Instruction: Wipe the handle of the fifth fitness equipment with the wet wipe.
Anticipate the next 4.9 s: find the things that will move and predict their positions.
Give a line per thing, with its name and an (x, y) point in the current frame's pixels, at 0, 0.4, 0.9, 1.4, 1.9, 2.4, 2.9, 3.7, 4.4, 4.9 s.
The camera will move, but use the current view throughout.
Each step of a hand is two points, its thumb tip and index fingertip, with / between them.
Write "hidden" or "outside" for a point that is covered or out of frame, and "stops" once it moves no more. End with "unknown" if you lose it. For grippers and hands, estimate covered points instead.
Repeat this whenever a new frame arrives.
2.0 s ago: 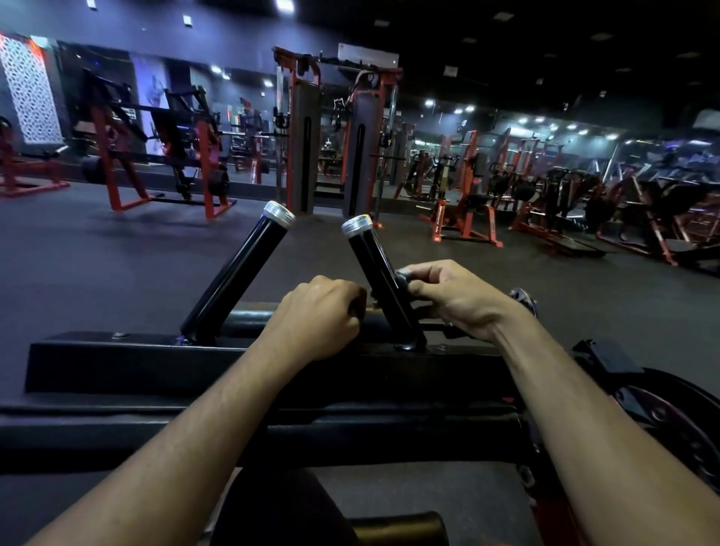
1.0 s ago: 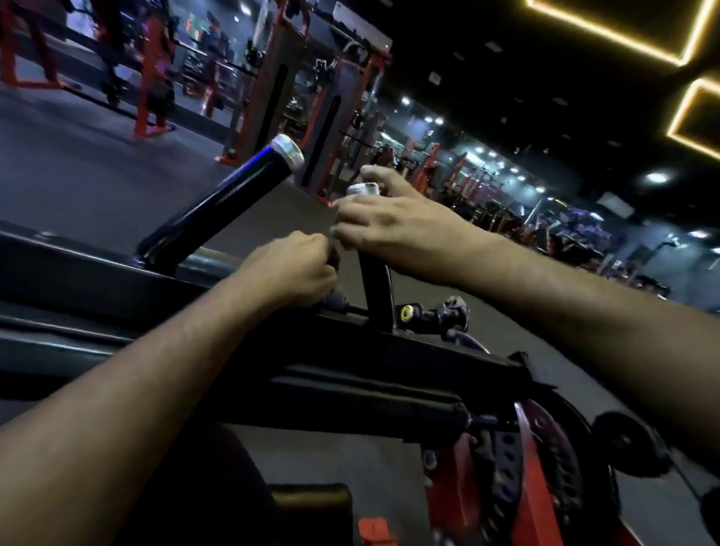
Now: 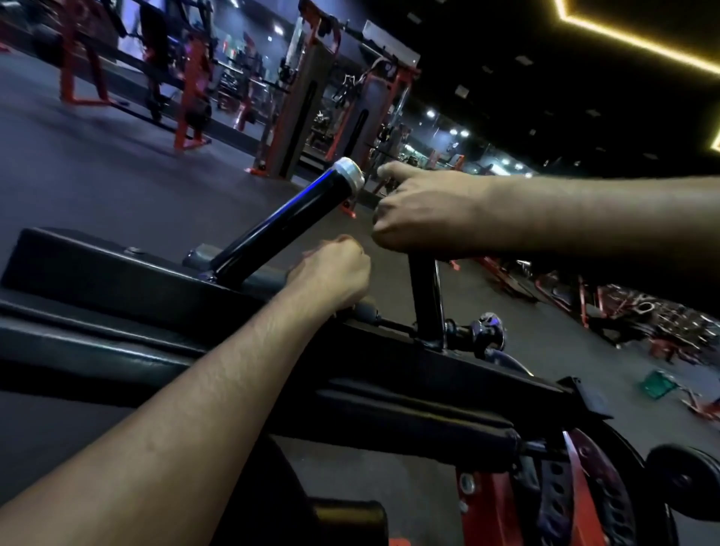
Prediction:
crumpled white wet wipe: hidden hidden (376, 217) (341, 211) (352, 203) (343, 208) (300, 194) (311, 176) (282, 190) (281, 188)
left hand: (360, 266)/(353, 269) (360, 263)/(361, 268) (261, 216)/(278, 185) (253, 221)/(267, 195) (253, 218)/(262, 205) (258, 219)/(262, 212) (255, 217)/(261, 213) (194, 178)/(215, 161) (200, 214)/(208, 210) (206, 207)/(202, 207)
right hand: (399, 237)/(401, 248) (407, 328)/(406, 331) (370, 224)/(382, 192) (328, 218)/(323, 194) (347, 210)/(350, 184) (332, 211)/(327, 182) (305, 217)/(294, 198) (317, 165)/(327, 178) (278, 196)/(290, 199) (284, 181)/(297, 190)

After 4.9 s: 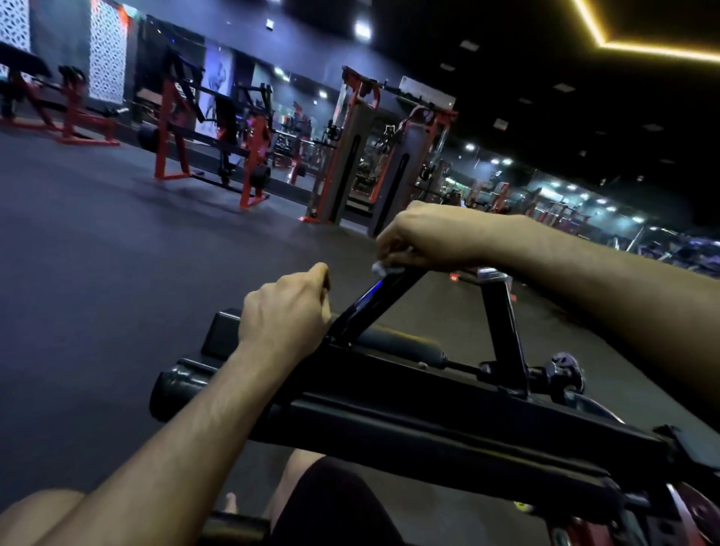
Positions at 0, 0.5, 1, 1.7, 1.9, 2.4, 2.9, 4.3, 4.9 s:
crumpled white wet wipe: (382, 268) (365, 297) (365, 288) (384, 262) (376, 274) (389, 267) (403, 260) (340, 293) (343, 316)
left hand: (324, 284)/(320, 284) (325, 283)/(320, 283) (298, 274)/(314, 259) (314, 275)/(315, 268) (315, 275)/(316, 268) (310, 280)/(317, 265) (310, 277)/(319, 267) (300, 280)/(315, 261) (303, 273)/(311, 256)
right hand: (386, 263)/(395, 268) (369, 295)/(360, 297) (367, 287)/(370, 293) (376, 263)/(396, 261) (370, 275)/(387, 273) (335, 322)/(341, 329) (409, 255)/(408, 257) (347, 297)/(352, 285) (352, 307)/(349, 316)

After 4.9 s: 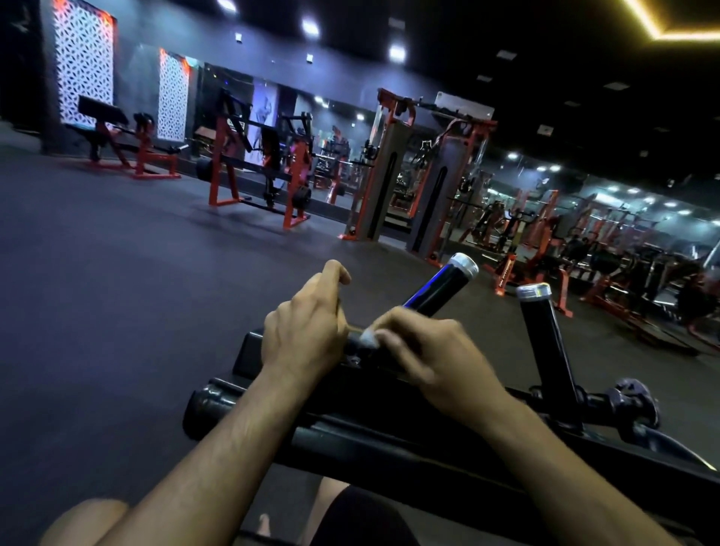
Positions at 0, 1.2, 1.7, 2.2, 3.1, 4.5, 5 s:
crumpled white wet wipe: (369, 338) hidden (525, 385) outside outside outside outside
left hand: (330, 293)/(339, 276) (374, 322)/(361, 332) (503, 363)/(497, 342) outside outside outside outside
right hand: (378, 328)/(376, 338) (396, 354)/(398, 350) (531, 391)/(533, 371) outside outside outside outside

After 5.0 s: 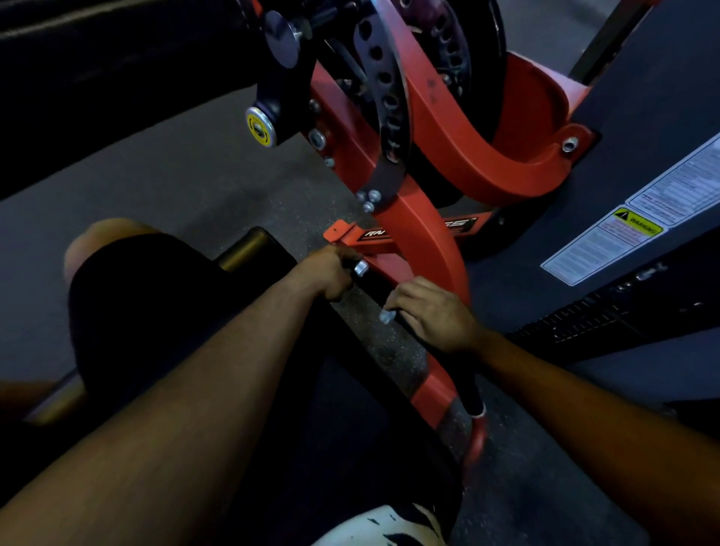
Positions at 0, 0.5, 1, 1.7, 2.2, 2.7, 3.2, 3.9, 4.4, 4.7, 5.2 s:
crumpled white wet wipe: (387, 316) (408, 308) (376, 292) (369, 287) (403, 334) (387, 294) (399, 276) (386, 281) (399, 320) (369, 291) (391, 329)
right hand: (402, 310)/(388, 310) (420, 304)/(408, 304) (390, 293)/(378, 286) (383, 288)/(370, 278) (412, 329)/(403, 328) (399, 288)/(387, 283) (408, 276)/(399, 272) (401, 283)/(391, 277) (418, 314)/(402, 312) (383, 292)/(377, 285) (393, 330)/(397, 326)

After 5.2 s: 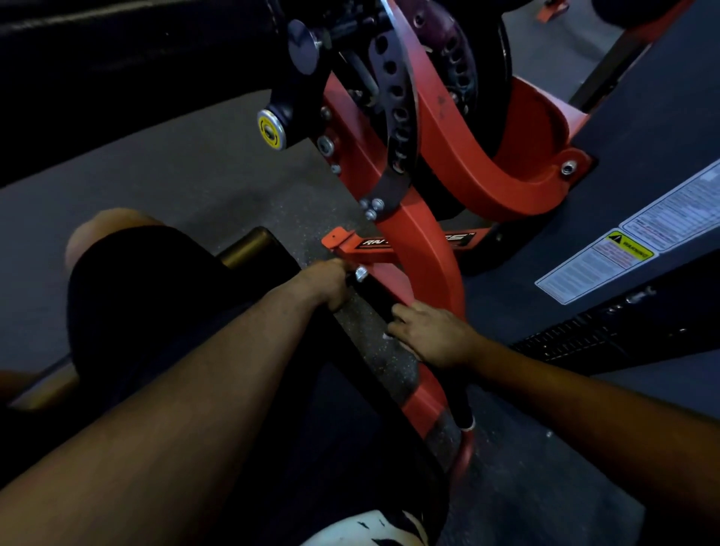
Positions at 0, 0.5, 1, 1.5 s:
crumpled white wet wipe: (387, 335) (384, 271) (406, 327) (397, 320)
left hand: (337, 294)/(356, 274) (339, 290)/(356, 277) (346, 287)/(367, 263) (344, 287)/(366, 269)
right hand: (390, 336)/(393, 334) (391, 271)/(381, 266) (421, 317)/(406, 316) (413, 316)/(401, 311)

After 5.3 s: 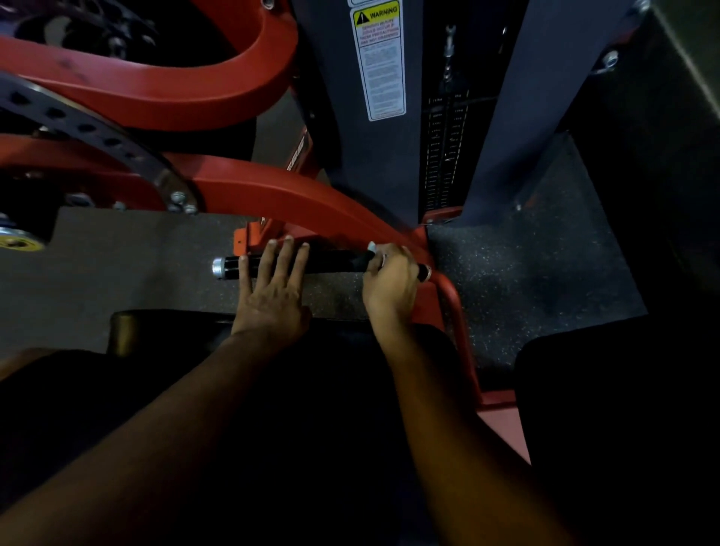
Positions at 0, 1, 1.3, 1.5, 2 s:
crumpled white wet wipe: (375, 250) (420, 260) (410, 257) (374, 248) (312, 259)
left hand: (311, 304)/(299, 239) (311, 306)/(298, 240) (308, 305)/(297, 239) (309, 306)/(298, 240) (300, 276)/(283, 220)
right hand: (381, 256)/(378, 246) (427, 268)/(425, 262) (417, 260)/(415, 251) (385, 252)/(381, 249) (311, 253)/(305, 244)

